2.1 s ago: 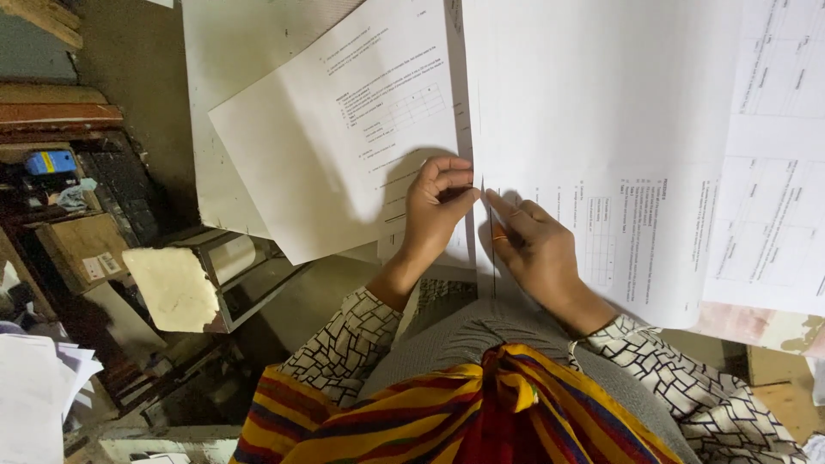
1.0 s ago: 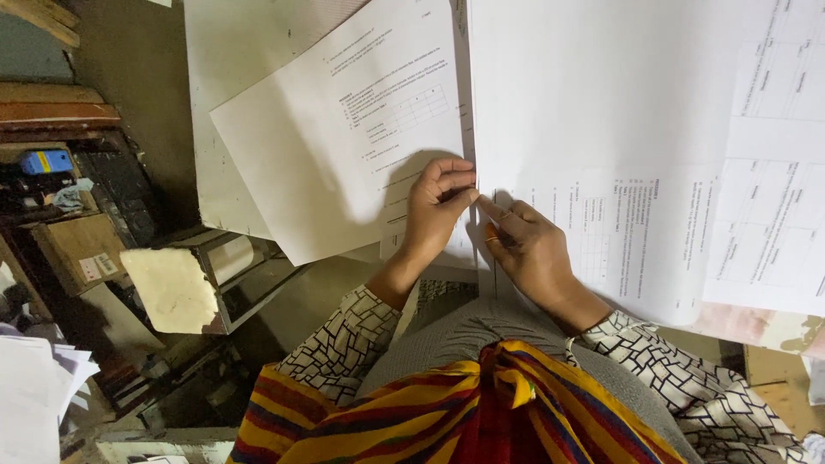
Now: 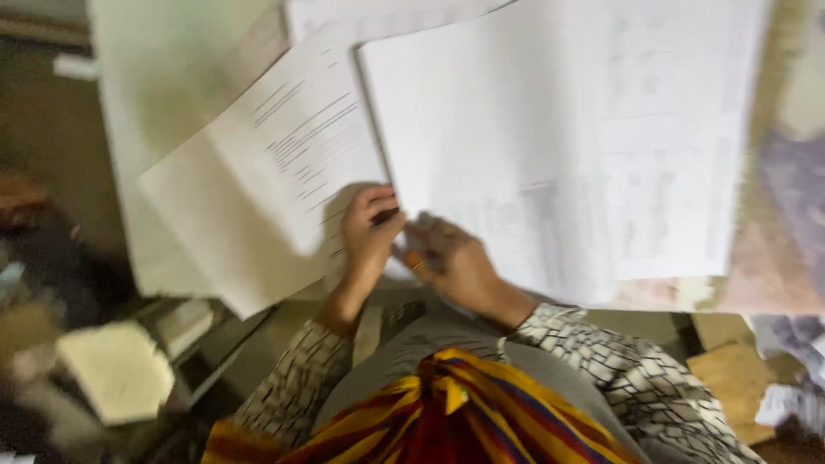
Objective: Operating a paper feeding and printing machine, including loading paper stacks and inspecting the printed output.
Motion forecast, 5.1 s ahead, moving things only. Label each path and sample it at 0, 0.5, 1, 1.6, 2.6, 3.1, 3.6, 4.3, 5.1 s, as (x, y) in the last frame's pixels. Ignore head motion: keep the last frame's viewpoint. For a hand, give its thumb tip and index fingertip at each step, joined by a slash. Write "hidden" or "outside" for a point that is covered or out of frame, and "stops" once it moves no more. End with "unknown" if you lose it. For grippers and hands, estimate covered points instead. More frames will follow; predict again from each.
large white printed paper sheet: (490, 161) (482, 161) (494, 158) (495, 150) (508, 156) (507, 156) (510, 156) (515, 158) (526, 160)
left hand: (405, 216)/(390, 191) (409, 219)/(401, 198) (416, 218)/(405, 194) (418, 216)/(407, 194) (419, 210)/(393, 189) (422, 213)/(398, 198) (422, 215)/(407, 194) (426, 216)/(420, 197) (444, 227)/(437, 213)
right hand: (405, 258)/(402, 229) (552, 220)/(570, 184) (563, 223)/(579, 182) (559, 217)/(588, 173) (560, 214)/(589, 172) (562, 208)/(587, 167) (565, 210)/(591, 168) (561, 212)/(588, 168) (446, 262)/(452, 209)

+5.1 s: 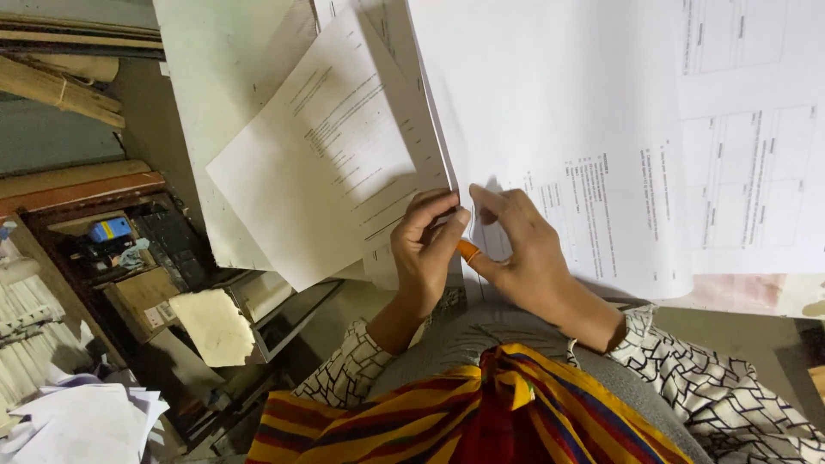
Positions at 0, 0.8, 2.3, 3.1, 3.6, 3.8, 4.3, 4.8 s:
large white printed paper sheet: (561, 135) (553, 150) (529, 162) (531, 139) (534, 146) (542, 149) (535, 153) (514, 110)
left hand: (465, 212)/(459, 196) (460, 225)/(437, 192) (447, 238)/(417, 204) (430, 173)/(439, 156) (429, 168)/(445, 151) (429, 171)/(446, 152) (429, 168)/(443, 148) (413, 138)/(431, 111)
right hand: (470, 248)/(474, 193) (489, 254)/(469, 217) (470, 266)/(445, 232) (484, 220)/(517, 166) (586, 190)/(659, 135) (596, 134)/(670, 73) (633, 6)/outside (679, 74)/(668, 31)

